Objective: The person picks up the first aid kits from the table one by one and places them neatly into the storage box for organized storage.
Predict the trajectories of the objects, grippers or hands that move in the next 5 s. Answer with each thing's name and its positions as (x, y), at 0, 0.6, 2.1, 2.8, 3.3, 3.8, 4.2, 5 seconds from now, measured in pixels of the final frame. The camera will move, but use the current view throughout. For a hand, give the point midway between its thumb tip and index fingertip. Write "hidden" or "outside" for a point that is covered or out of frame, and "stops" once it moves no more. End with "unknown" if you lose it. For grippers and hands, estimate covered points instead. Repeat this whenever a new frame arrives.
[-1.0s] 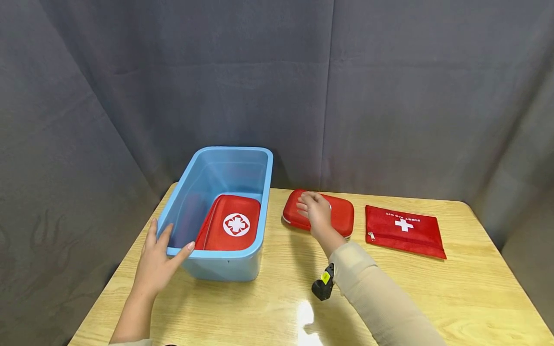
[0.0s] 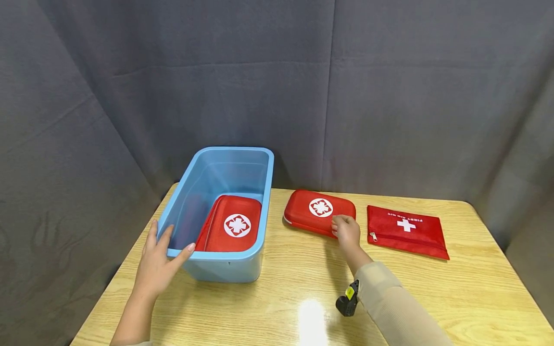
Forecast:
right hand: (332, 213) (347, 222) (344, 223) (346, 222) (345, 223) (344, 223) (349, 223) (351, 215)

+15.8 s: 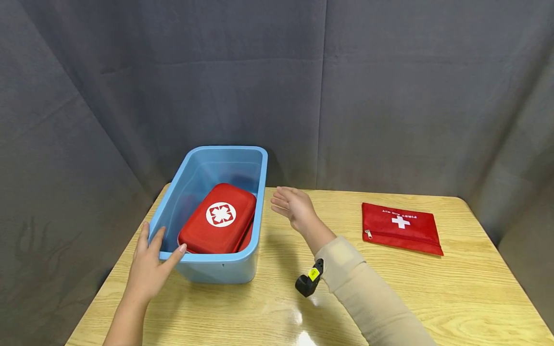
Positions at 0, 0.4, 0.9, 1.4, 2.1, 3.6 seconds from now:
right hand: (280, 188) (296, 192) (311, 200) (323, 206) (344, 219) (388, 237)

